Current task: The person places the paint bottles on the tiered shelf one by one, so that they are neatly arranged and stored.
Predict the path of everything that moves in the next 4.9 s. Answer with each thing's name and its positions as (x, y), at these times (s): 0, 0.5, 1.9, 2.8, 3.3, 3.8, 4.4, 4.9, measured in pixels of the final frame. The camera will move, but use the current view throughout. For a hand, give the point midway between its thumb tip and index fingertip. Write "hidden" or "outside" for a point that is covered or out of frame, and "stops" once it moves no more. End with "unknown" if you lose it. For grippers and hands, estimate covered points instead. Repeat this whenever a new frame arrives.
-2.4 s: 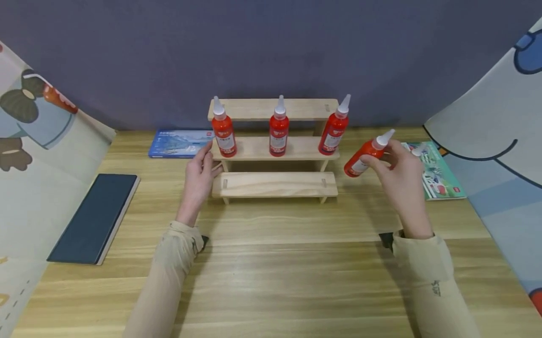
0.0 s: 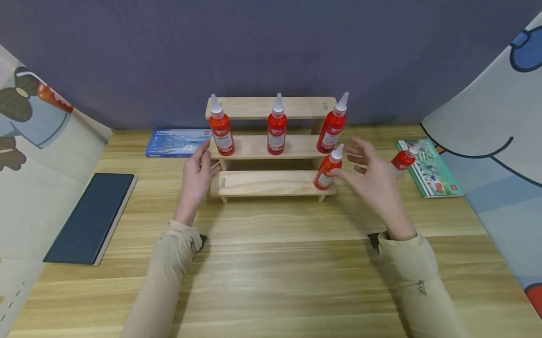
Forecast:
right hand: (344, 154) (393, 137) (413, 155) (410, 158) (410, 158) (417, 152) (415, 150) (407, 153)

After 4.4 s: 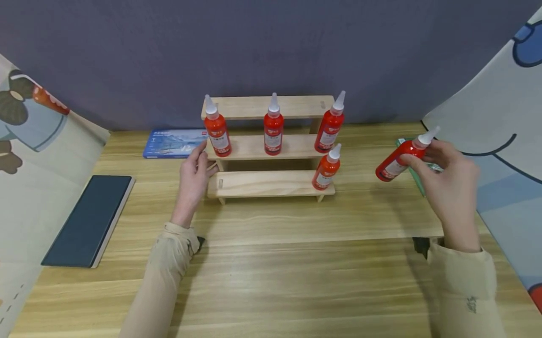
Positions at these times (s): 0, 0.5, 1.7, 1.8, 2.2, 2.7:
red paint bottle with white nozzle: (401, 159) (391, 162) (330, 177) (324, 177) (302, 178) (282, 175)
right hand: (414, 149) (406, 152) (336, 168) (329, 170) (305, 171) (283, 169)

